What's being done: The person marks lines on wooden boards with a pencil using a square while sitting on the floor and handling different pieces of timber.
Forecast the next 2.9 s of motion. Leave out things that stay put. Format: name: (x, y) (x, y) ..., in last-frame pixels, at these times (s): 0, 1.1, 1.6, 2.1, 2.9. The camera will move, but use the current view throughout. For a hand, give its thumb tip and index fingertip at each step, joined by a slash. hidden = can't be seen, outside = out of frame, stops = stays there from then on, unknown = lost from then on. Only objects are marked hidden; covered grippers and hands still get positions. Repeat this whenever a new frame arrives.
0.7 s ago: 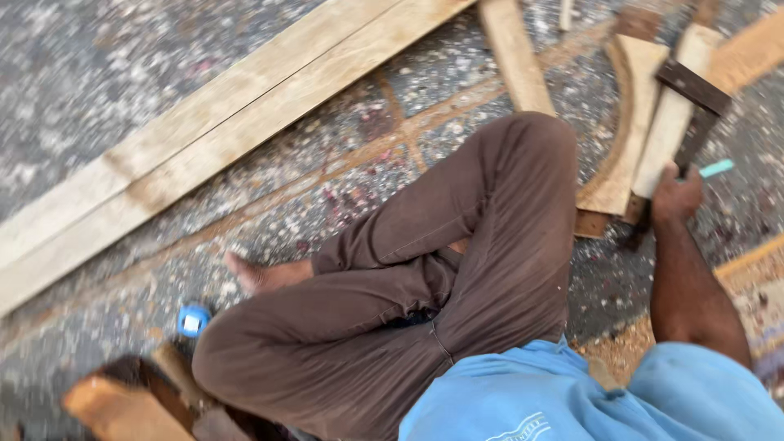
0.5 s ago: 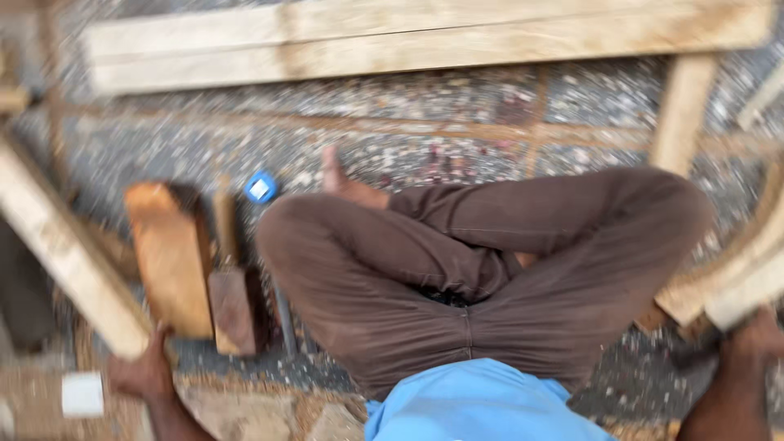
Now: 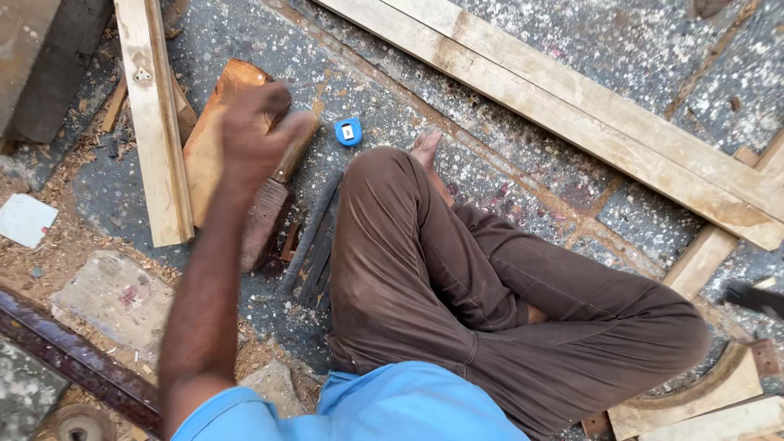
metal try square: (753, 298) (347, 22) (350, 48) (368, 51) (377, 41)
teal pencil: hidden (436, 7) outside outside outside
left hand: (309, 125)/(286, 93) (446, 32)/outside outside outside outside
right hand: (702, 296)/(734, 290) (434, 36)/(435, 21) outside outside outside

